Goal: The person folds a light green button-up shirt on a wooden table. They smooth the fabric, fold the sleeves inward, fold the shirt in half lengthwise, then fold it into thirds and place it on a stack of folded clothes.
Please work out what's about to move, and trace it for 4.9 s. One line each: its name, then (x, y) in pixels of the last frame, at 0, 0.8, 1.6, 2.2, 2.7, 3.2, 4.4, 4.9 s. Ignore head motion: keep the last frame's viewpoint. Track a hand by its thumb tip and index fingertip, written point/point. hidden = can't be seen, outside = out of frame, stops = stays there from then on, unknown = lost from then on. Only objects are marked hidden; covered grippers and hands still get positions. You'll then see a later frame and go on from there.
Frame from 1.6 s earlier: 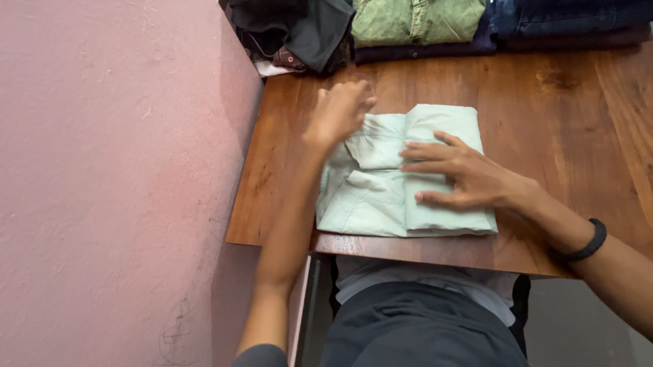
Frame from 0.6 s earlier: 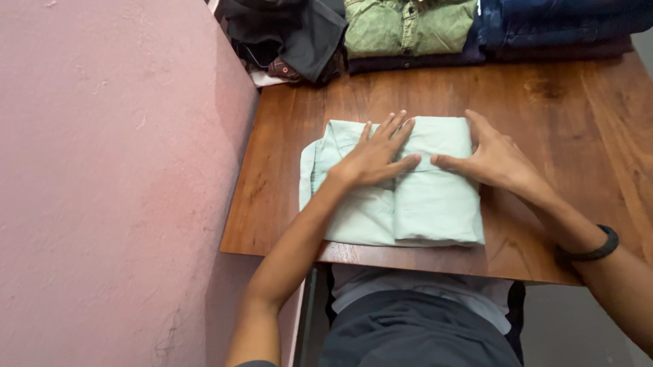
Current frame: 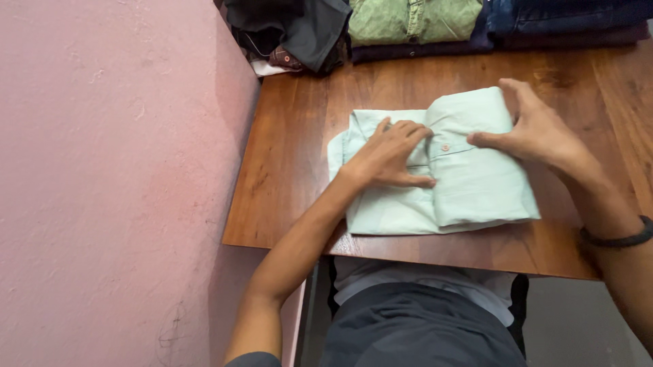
light mint green button-up shirt: (434, 168) (442, 165) (422, 166) (413, 163) (409, 169) (406, 171) (415, 181) (415, 179)
left hand: (430, 187)/(427, 132) (439, 179)/(439, 152) (418, 112)/(399, 88) (395, 132)/(373, 77) (383, 116)/(364, 90) (353, 125)/(346, 116) (431, 116)/(423, 112) (428, 113)/(409, 121)
right hand: (470, 142)/(506, 81) (513, 96)/(500, 78) (460, 131)/(451, 118) (437, 140)/(436, 106) (420, 163)/(406, 127) (415, 163)/(398, 137) (403, 190)/(397, 153) (396, 226)/(371, 191)

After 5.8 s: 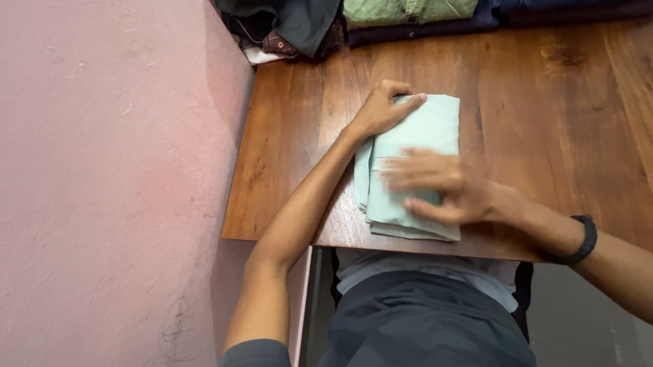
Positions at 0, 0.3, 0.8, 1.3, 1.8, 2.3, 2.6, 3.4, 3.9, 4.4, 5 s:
light mint green button-up shirt: (411, 167) (411, 165) (413, 164) (448, 123) (448, 91) (440, 121) (438, 120) (440, 129) (441, 125) (438, 132) (439, 133)
left hand: (424, 98)/(410, 107) (424, 97)/(412, 103) (424, 97)/(415, 102) (400, 89)/(409, 96) (382, 91)/(392, 63) (384, 104)/(391, 82) (385, 100)/(373, 95) (383, 94)/(386, 96) (390, 99)/(388, 94) (418, 94)/(413, 64) (422, 119)/(435, 87)
right hand: (408, 214)/(385, 195) (393, 240)/(379, 165) (419, 215)/(365, 182) (489, 125)/(466, 98) (521, 71)/(495, 68) (485, 109)/(512, 98) (499, 99)/(508, 85) (496, 95)/(498, 91) (495, 84)/(497, 75) (491, 85)/(488, 72) (454, 119)/(445, 102)

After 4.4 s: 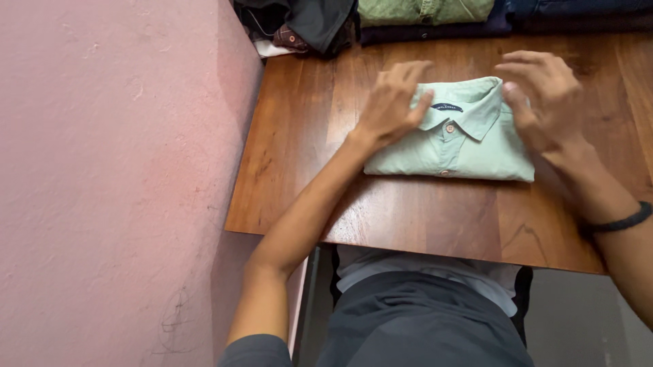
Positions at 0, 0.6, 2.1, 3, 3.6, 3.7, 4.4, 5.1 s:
left hand: (430, 94)/(426, 64) (433, 119)/(446, 88) (432, 120)/(437, 109) (399, 87)/(378, 101) (398, 89)/(381, 103) (398, 89)/(380, 103) (445, 105)/(437, 87) (451, 117)/(446, 99)
right hand: (505, 87)/(502, 74) (465, 120)/(456, 103) (460, 120)/(468, 108) (514, 78)/(514, 99) (505, 90)/(518, 105) (506, 91)/(518, 110) (477, 109)/(478, 90) (446, 132)/(450, 104)

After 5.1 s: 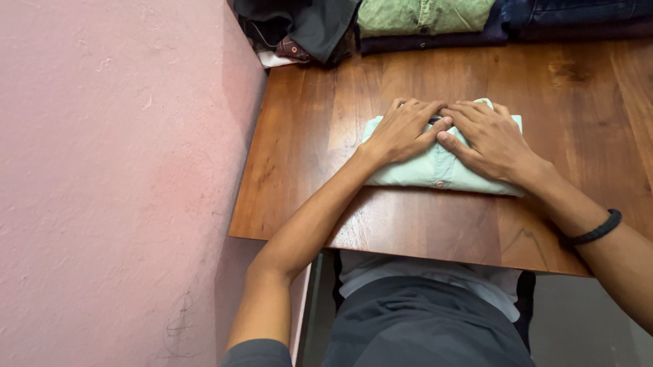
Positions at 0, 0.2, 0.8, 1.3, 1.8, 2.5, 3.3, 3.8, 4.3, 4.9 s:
left hand: (447, 123)/(442, 105) (447, 122)/(442, 103) (447, 123)/(442, 105) (446, 123)/(442, 106) (446, 123)/(443, 105) (392, 97)/(387, 109) (410, 110)/(410, 101) (442, 115)/(435, 103) (439, 113)/(443, 96) (439, 107)/(430, 107)
right hand: (442, 137)/(447, 109) (443, 137)/(447, 109) (443, 138)/(446, 110) (442, 138)/(446, 109) (442, 138)/(446, 109) (496, 113)/(507, 115) (489, 106)/(487, 97) (453, 123)/(466, 104) (454, 116)/(460, 101) (461, 105)/(470, 104)

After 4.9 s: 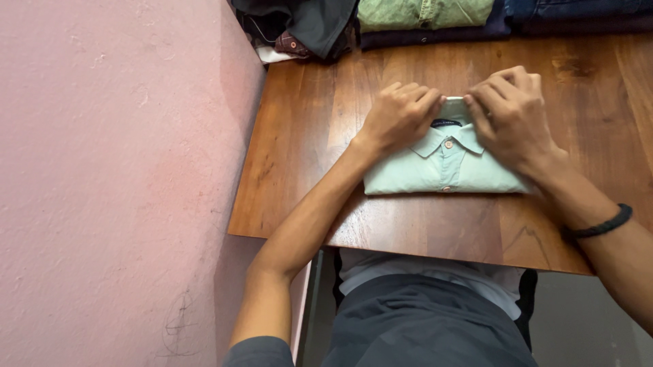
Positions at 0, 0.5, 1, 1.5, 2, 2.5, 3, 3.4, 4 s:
light mint green button-up shirt: (448, 148) (446, 144) (447, 145) (447, 145) (448, 146) (456, 95) (456, 90) (448, 80) (475, 77)
left hand: (441, 102)/(431, 103) (414, 87)/(409, 88) (394, 118)/(395, 111) (411, 124)/(399, 92) (392, 152)/(395, 128) (404, 89)/(400, 78) (409, 79)/(406, 64) (400, 69)/(399, 62) (445, 95)/(444, 69)
right hand: (463, 100)/(473, 100) (492, 90)/(494, 77) (502, 117)/(495, 102) (491, 125)/(498, 80) (491, 148)/(494, 111) (505, 89)/(514, 63) (504, 75)/(505, 65) (497, 93)/(530, 48) (472, 96)/(491, 51)

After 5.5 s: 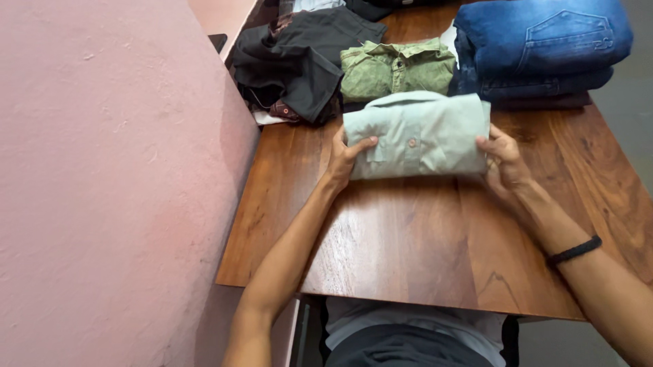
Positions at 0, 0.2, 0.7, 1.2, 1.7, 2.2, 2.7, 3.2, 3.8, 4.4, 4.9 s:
light mint green button-up shirt: (415, 138) (419, 146) (420, 149) (417, 149) (414, 162) (413, 158) (414, 158) stops
left hand: (375, 141)/(370, 124) (381, 149)/(376, 127) (378, 141)/(376, 128) (363, 129)/(370, 129) (366, 139)/(349, 135) (412, 164)/(398, 133) (405, 159)/(373, 129) (403, 158)/(370, 130) (402, 159)/(369, 130) (410, 165)/(389, 133) (405, 162)/(371, 133)
right hand: (475, 140)/(465, 121) (454, 152)/(457, 132) (452, 152)/(459, 127) (452, 143)/(449, 139) (455, 147)/(472, 128) (418, 171)/(424, 136) (429, 161)/(446, 128) (439, 153)/(462, 124) (439, 152)/(465, 125) (422, 175)/(427, 139) (433, 166)/(451, 133)

